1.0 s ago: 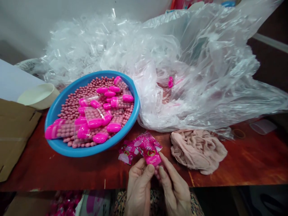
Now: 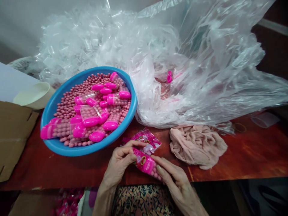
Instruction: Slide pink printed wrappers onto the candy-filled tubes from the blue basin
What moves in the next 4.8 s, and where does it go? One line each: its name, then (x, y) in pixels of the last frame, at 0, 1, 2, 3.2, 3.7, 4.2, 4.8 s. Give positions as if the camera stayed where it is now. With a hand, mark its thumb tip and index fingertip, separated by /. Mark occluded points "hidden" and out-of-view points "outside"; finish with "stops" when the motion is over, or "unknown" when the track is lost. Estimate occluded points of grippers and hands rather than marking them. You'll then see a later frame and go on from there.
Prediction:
pink printed wrapper sleeve: (142, 160) (145, 152) (145, 150) (147, 152) (144, 152) (142, 151) (145, 149)
left hand: (136, 150)/(140, 162) (151, 160)/(152, 157) (146, 156)/(158, 158) (145, 159)/(160, 159) (143, 156)/(157, 156) (142, 160)/(158, 157) (144, 157)/(159, 157)
right hand: (159, 169)/(153, 157) (158, 169)/(154, 174) (155, 175)/(152, 164) (155, 175)/(149, 166) (157, 170)/(146, 169) (154, 172)/(146, 167) (153, 168)/(144, 167)

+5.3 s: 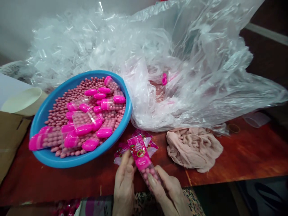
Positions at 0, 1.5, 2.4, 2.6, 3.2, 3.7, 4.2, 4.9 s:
candy-filled tube with pink cap: (148, 170) (155, 173) (156, 172) (154, 172) (148, 169) (148, 168) (150, 167) (148, 162)
pink printed wrapper sleeve: (140, 152) (141, 166) (145, 162) (145, 158) (140, 160) (142, 159) (144, 156) (146, 158)
right hand: (150, 176)/(145, 179) (156, 170)/(150, 167) (161, 175)/(155, 168) (159, 178)/(153, 185) (155, 175)/(147, 179) (154, 175)/(145, 173) (154, 180)/(147, 167) (152, 168)/(151, 188)

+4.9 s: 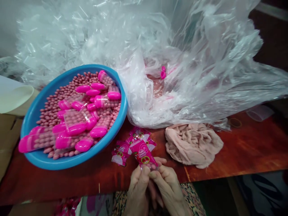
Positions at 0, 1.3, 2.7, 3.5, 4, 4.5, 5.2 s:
pink printed wrapper sleeve: hidden hidden (140, 147) (139, 149) (135, 155) (103, 173) (87, 185)
left hand: (147, 162)/(158, 161) (85, 193)/(97, 184) (138, 148)/(140, 150) (137, 150)/(138, 153) (132, 153)/(134, 157) (93, 170)/(100, 170) (75, 169)/(78, 172)
right hand: (149, 167)/(149, 185) (183, 140)/(182, 148) (143, 149)/(142, 149) (143, 148)/(145, 151) (142, 150)/(144, 156) (121, 146)/(110, 146) (97, 124)/(85, 123)

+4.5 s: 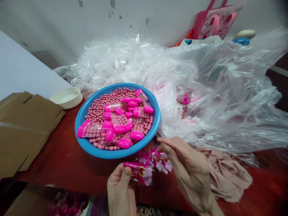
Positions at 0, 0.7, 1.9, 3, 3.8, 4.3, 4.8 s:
pink printed wrapper sleeve: (139, 172) (125, 179) (148, 171) (152, 177) (153, 180) (155, 181) (149, 181)
left hand: (133, 166)/(134, 169) (116, 162)/(118, 165) (140, 163)/(139, 164) (150, 174)/(147, 164) (151, 177)/(151, 170) (151, 177)/(155, 172) (150, 177)/(151, 176)
right hand: (164, 150)/(155, 148) (134, 129)/(125, 126) (156, 165)/(152, 157) (163, 168)/(167, 180) (162, 175)/(158, 170) (161, 175)/(160, 178) (164, 172)/(159, 173)

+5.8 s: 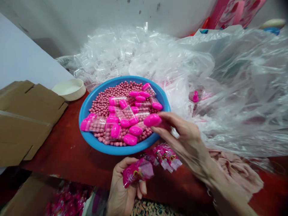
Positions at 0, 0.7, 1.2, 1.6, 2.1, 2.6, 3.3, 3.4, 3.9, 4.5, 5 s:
pink printed wrapper sleeve: (138, 172) (156, 181) (159, 185) (161, 170) (159, 166) (159, 163) (161, 163) (164, 165) (165, 165) (163, 167) (165, 168)
candy-filled tube with pink cap: (158, 122) (183, 183) (182, 189) (180, 179) (174, 183) (173, 181) (171, 180) (171, 180) (171, 178) (168, 177) (166, 172)
left hand: (136, 165)/(135, 160) (161, 175)/(160, 171) (162, 176)/(162, 177) (140, 166)/(154, 164) (166, 170)/(169, 170) (171, 173)/(174, 172) (173, 176)/(171, 175) (173, 178)/(171, 175) (171, 172)/(174, 176) (169, 173)/(170, 176) (175, 177)/(177, 177)
right hand: (154, 126)/(152, 119) (178, 188)/(168, 171) (179, 193)/(168, 171) (176, 180)/(170, 167) (167, 183)/(168, 172) (167, 182)/(173, 162) (172, 193)/(166, 180) unknown

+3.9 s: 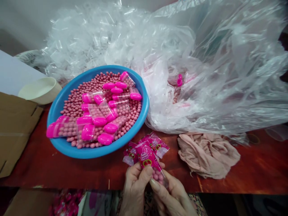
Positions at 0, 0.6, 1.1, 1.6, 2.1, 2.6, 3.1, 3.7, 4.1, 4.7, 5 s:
candy-filled tube with pink cap: (154, 169) (153, 168) (151, 163) (151, 159) (146, 159) hidden hidden hidden hidden hidden hidden
crumpled beige cloth: (208, 154) (208, 154) (208, 154) (208, 154) (208, 154) (208, 154) (210, 150) (210, 151) (217, 159) stops
pink printed wrapper sleeve: (130, 154) (130, 154) (130, 154) (130, 154) (130, 154) (130, 154) (130, 154) (130, 154) (133, 157) (134, 157) (141, 163)
left hand: (152, 164)/(156, 167) (151, 165)/(153, 167) (156, 169)/(159, 167) (146, 157)/(150, 168) (141, 153)/(141, 157) unknown
right hand: (153, 180)/(147, 177) (153, 179)/(152, 166) (156, 171)/(151, 184) (156, 167)/(150, 183) (153, 166)/(152, 173) (192, 165)/(193, 157) (201, 144)/(202, 158) (197, 152)/(201, 145) (183, 155)/(184, 152) (178, 164)/(177, 161) (150, 165)/(152, 156)

